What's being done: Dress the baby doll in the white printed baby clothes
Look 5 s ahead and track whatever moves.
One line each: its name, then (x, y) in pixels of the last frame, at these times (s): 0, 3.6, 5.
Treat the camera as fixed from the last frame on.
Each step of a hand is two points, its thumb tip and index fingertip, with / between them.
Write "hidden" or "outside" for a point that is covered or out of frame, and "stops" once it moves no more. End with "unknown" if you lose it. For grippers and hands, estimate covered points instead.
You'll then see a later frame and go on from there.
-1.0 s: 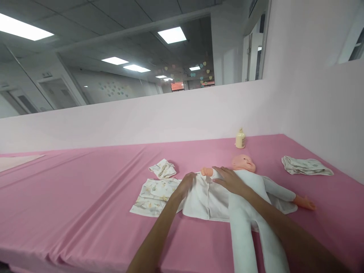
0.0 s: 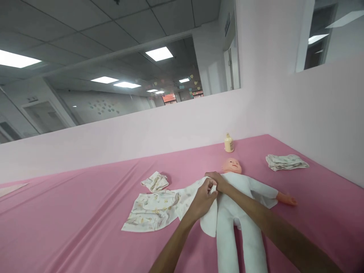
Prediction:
white printed baby shirt: (210, 199) (250, 193) (253, 190)
left hand: (215, 192)/(216, 187) (253, 167)/(252, 160) (265, 172)/(258, 176)
right hand: (209, 184)/(206, 182) (259, 183)/(263, 182) (260, 167)/(262, 167)

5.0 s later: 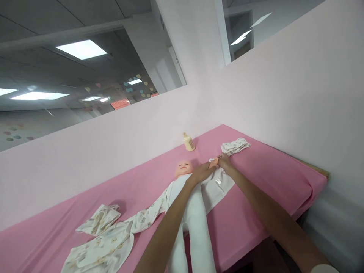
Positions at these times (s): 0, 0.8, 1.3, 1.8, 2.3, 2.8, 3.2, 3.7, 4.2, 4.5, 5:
baby doll with white cloth body: (191, 203) (190, 204) (189, 206) (188, 207) (186, 215) (185, 218) stops
white printed baby shirt: (213, 185) (212, 183) (210, 186) (208, 186) (205, 188) (200, 192) (196, 194) (185, 200) (182, 204) (187, 204) (190, 200)
left hand: (216, 165)/(212, 172) (216, 175)/(214, 170) unknown
right hand: (216, 161)/(218, 160) (214, 162)/(214, 159) (213, 170)/(207, 166) (209, 173)/(207, 168) (214, 194)/(214, 192) (213, 197)/(217, 204) (209, 219)/(215, 220) (209, 224)/(217, 227) (200, 227)/(206, 230) (200, 191)/(207, 195) (198, 185)/(205, 185)

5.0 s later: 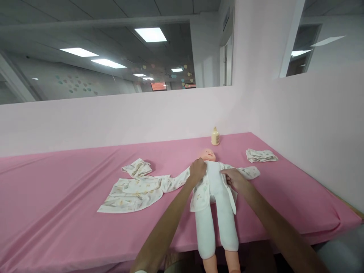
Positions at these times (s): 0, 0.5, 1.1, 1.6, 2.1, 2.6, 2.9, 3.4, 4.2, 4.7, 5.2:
left hand: (202, 164)/(203, 166) (202, 164)/(203, 166) (205, 165)/(205, 167) (210, 165)/(208, 167) (209, 165)/(209, 169) (211, 164)/(211, 170) (210, 164)/(209, 170) (209, 165)/(208, 171) (208, 165)/(210, 165) stops

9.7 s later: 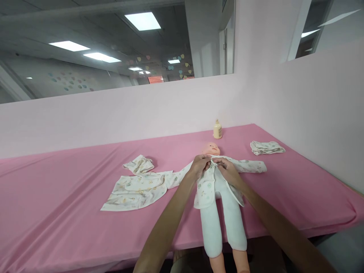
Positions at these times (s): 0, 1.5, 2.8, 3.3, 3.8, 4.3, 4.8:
white printed baby shirt: (214, 176) (216, 173) (214, 174) (215, 173) (215, 171) (214, 169) (212, 168)
left hand: (211, 159)/(211, 159) (209, 173)/(214, 169) (212, 166)/(214, 171) (212, 165)/(212, 171) (212, 172)/(213, 175) (204, 188)/(210, 188) (207, 179)/(211, 179)
right hand: (219, 166)/(213, 162) (220, 164)/(218, 169) (217, 170)/(212, 171) (218, 170)/(213, 167) (219, 175)/(216, 173) (228, 184)/(226, 189) (227, 182)/(222, 180)

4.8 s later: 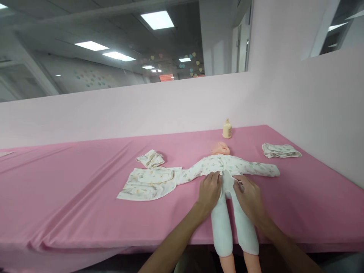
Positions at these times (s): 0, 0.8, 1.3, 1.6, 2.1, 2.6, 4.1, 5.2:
left hand: (218, 178)/(221, 178) (231, 181)/(228, 182) (229, 179)/(227, 181) (229, 180)/(227, 182) (227, 181)/(227, 182) (224, 181)/(226, 186) (202, 179)/(205, 181) (206, 171)/(206, 172)
right hand: (239, 182)/(234, 180) (235, 178)/(234, 177) (234, 178)/(232, 177) (234, 178)/(232, 177) (233, 181)/(228, 180) (231, 184)/(226, 177) (247, 178)/(246, 181) (268, 156)/(267, 154)

